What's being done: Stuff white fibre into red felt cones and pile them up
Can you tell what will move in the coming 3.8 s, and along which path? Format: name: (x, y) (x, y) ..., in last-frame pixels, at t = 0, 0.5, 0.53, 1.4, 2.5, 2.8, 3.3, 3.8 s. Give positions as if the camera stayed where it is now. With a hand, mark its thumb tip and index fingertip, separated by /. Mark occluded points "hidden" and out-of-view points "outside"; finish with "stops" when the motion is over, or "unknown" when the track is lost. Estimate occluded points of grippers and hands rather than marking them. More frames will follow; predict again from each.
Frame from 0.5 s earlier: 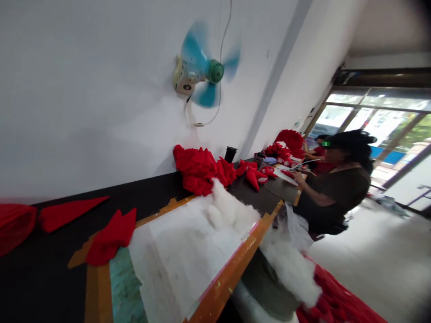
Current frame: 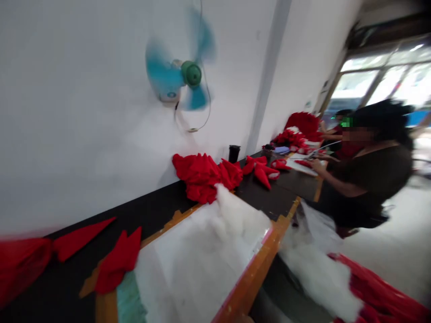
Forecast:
red felt cone: (124, 258) (124, 258) (124, 258) (165, 265) (164, 262) stops
small white fibre tuft: hidden hidden hidden hidden (194, 251) (166, 253) (187, 266) (179, 294)
right hand: (237, 301)/(233, 290) (192, 268)/(185, 271) (192, 266)/(185, 269) (220, 230)/(219, 234) (203, 252)/(199, 252) (212, 244)/(208, 248) (192, 267)/(185, 261) (202, 283)/(199, 287)

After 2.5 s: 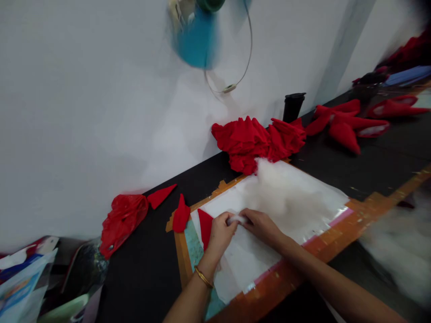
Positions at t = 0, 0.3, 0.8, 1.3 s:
small white fibre tuft: (236, 219) (211, 218) (229, 233) (224, 251)
left hand: (238, 222)/(238, 222) (216, 213)/(215, 220) (233, 232)/(233, 238) (229, 258)/(221, 234)
right hand: (245, 221)/(241, 221) (255, 214)/(251, 217) (234, 235)/(227, 229) (244, 248)/(242, 249)

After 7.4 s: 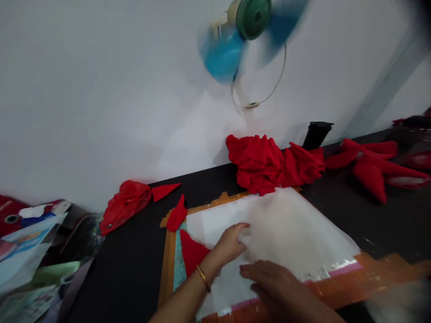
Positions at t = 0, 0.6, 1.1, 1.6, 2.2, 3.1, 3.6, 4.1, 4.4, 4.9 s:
wad of white fibre: hidden (258, 235) (217, 217) (216, 227) (214, 224) (217, 229) (218, 231) (214, 229) (214, 233) (209, 231)
large white fibre pile: (290, 229) (299, 222) (282, 220) stops
left hand: (240, 247)/(250, 226) (251, 245)/(252, 223) (204, 232)/(214, 211) (195, 232)/(202, 223) (202, 217)/(206, 208) (214, 232)/(215, 229) (217, 248)/(213, 213) unknown
right hand: (260, 278)/(239, 265) (268, 231)/(255, 222) (259, 230)/(255, 206) (242, 225)/(235, 220) (235, 222)/(231, 208) (221, 233)/(218, 231) (222, 230)/(222, 231) (219, 232)/(220, 225) (224, 225)/(225, 228) (231, 236)/(229, 221)

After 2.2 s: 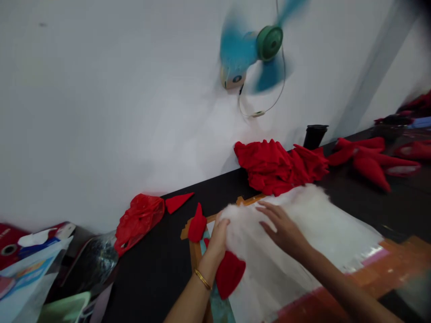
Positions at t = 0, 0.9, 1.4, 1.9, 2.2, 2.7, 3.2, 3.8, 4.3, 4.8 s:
red felt cone: (228, 271) (228, 271) (228, 271) (228, 271) (228, 271) (228, 271) (228, 271) (230, 262) (230, 256) (247, 256)
wad of white fibre: (241, 227) (246, 232) (248, 234) (243, 232) (242, 236) (237, 235) (229, 238) (252, 270) (256, 270) (265, 288)
left hand: (229, 221)/(229, 212) (244, 235)/(243, 232) (252, 251)/(238, 216) unknown
right hand: (265, 222)/(258, 208) (251, 235)/(248, 234) (251, 232)/(251, 234) (249, 234)/(247, 228) (252, 227)/(253, 230) (262, 237)/(256, 222) (237, 248)/(227, 231) (255, 277)/(254, 284) (250, 268)/(245, 271) (249, 260)/(239, 260)

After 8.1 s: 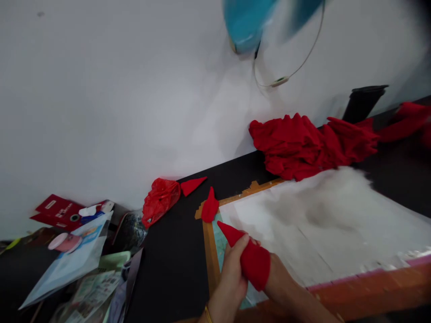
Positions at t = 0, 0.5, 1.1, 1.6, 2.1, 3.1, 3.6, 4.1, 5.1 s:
red felt cone: (249, 254) (244, 248) (229, 238) (234, 245) (234, 244) (233, 246) (233, 246) (233, 246) (244, 248)
left hand: (246, 235)/(247, 238) (238, 230)/(236, 227) (221, 222)/(230, 226) (229, 228)/(236, 230) (228, 229)/(237, 231) (225, 230)/(236, 229) unknown
right hand: (249, 256)/(235, 246) (250, 255)/(237, 247) (252, 254)/(244, 242) (246, 241)/(243, 239) (242, 258)/(237, 252) (242, 258)/(235, 259) (247, 251)/(234, 244) (238, 254)/(226, 249) (247, 254)/(239, 241)

